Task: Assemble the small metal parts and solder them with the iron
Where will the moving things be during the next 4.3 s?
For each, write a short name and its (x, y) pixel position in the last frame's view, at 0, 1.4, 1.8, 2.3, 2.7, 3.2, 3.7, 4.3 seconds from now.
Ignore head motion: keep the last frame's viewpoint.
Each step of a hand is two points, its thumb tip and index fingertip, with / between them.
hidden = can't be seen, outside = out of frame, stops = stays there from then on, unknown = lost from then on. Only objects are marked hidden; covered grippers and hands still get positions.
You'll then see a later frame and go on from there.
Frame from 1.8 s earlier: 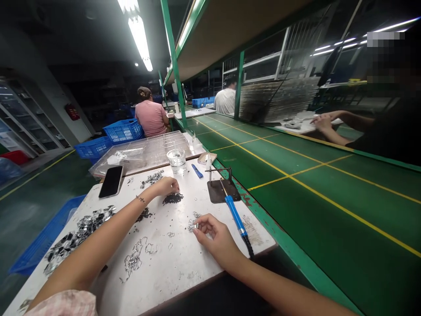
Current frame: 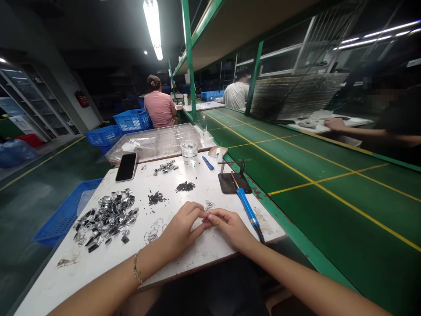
blue soldering iron: (245, 204) (263, 201) (273, 235) (269, 235) (269, 245) (267, 242) (299, 232) (246, 204)
small silver and black metal part: (205, 217) (186, 193) (188, 197) (189, 199) (190, 199) (190, 200) (188, 196) (195, 208)
left hand: (207, 222)/(209, 219) (185, 195)/(188, 193) (187, 198)/(190, 197) (189, 202)/(192, 199) (189, 202)/(192, 199) (190, 204)/(192, 199) (187, 199)/(189, 195) (195, 211)/(195, 208)
right hand: (209, 216)/(203, 217) (252, 203)/(251, 193) (247, 221)/(251, 222) (244, 222)/(247, 222) (245, 230)/(245, 233) (245, 229)/(248, 234) (276, 222)/(282, 226) (255, 202)/(239, 198)

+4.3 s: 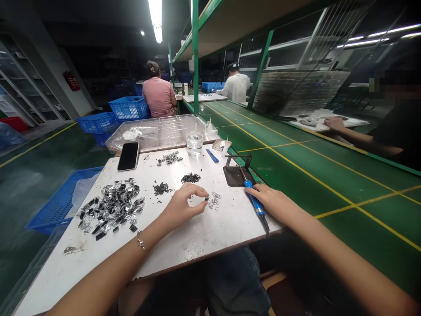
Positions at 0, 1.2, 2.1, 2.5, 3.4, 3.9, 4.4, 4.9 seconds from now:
small silver and black metal part: (207, 199) (224, 205) (224, 204) (224, 204) (221, 213) stops
left hand: (206, 203)/(207, 199) (218, 213)/(216, 216) (217, 215)/(216, 212) (218, 216)/(216, 211) (221, 213)/(219, 213) (219, 212)/(218, 211) (217, 217)/(218, 215) (218, 217)/(219, 215)
right hand: (262, 195)/(246, 191) (228, 207)/(224, 200) (228, 205)/(226, 200) (228, 207)/(227, 203) (223, 216)/(224, 212) stops

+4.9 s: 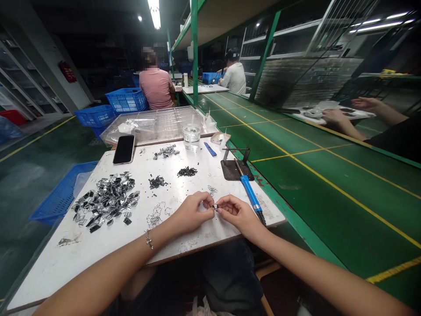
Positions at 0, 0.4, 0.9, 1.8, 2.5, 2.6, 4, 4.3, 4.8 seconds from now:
blue soldering iron: (249, 188) (249, 188) (249, 188) (249, 188) (249, 188) (249, 188) (249, 188) (249, 190) (279, 180)
small silver and black metal part: (216, 207) (216, 206) (216, 206) (214, 211) (215, 205) (215, 205) (218, 209) (209, 193) (199, 186)
left hand: (212, 210)/(213, 209) (212, 210)/(214, 208) (212, 210)/(214, 209) (211, 215)/(213, 214) (213, 208)/(216, 207) (213, 209)/(215, 208) (214, 212)/(221, 209) (209, 196)/(211, 190) (198, 183)/(200, 187)
right hand: (217, 210)/(217, 204) (217, 208)/(219, 204) (218, 209)/(218, 203) (217, 213)/(215, 208) (219, 209)/(216, 202) (219, 209)/(216, 203) (217, 206)/(217, 208) (248, 192)/(238, 190) (266, 178)/(271, 170)

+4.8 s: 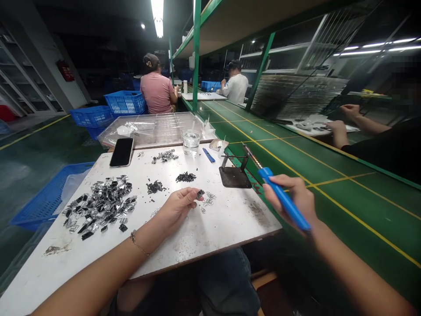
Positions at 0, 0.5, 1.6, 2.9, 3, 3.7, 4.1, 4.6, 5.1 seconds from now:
blue soldering iron: (278, 190) (301, 232) (291, 238) (303, 241) (299, 244) (291, 241) (291, 246) (292, 247) (317, 237)
small silver and black metal part: (200, 193) (201, 195) (201, 196) (204, 194) (203, 194) (206, 198) (207, 200) (208, 202) (206, 199)
left hand: (199, 190)/(200, 194) (200, 191)/(201, 197) (201, 193)/(202, 198) (204, 198)/(206, 189) (204, 198)/(206, 190) (206, 203)/(209, 194) stops
right hand: (265, 187)/(270, 179) (280, 221)/(283, 223) (263, 227)/(268, 230) (277, 227)/(285, 238) (274, 228)/(284, 241) (265, 225)/(273, 238) (266, 232)/(273, 244) (263, 229)/(274, 243) (294, 220)/(310, 237)

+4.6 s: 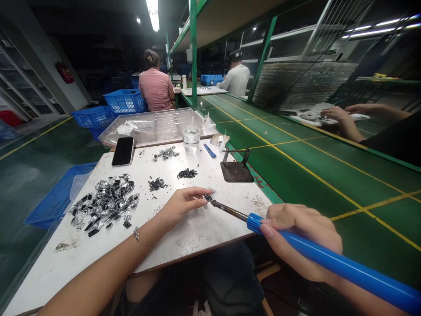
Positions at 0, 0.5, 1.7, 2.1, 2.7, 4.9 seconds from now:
blue soldering iron: (293, 241) (319, 230) (249, 191) stops
small silver and black metal part: (209, 197) (207, 194) (215, 212) (208, 203) (207, 205) hidden
left hand: (209, 201)/(211, 193) (208, 199)/(210, 191) (214, 218)/(220, 212) (175, 179)/(172, 181) (190, 202)/(190, 199) (171, 208)/(166, 208)
right hand: (264, 223)/(275, 236) (296, 213)/(312, 229) (217, 212)/(217, 212) (212, 205)/(213, 202) (212, 206)/(211, 202) unknown

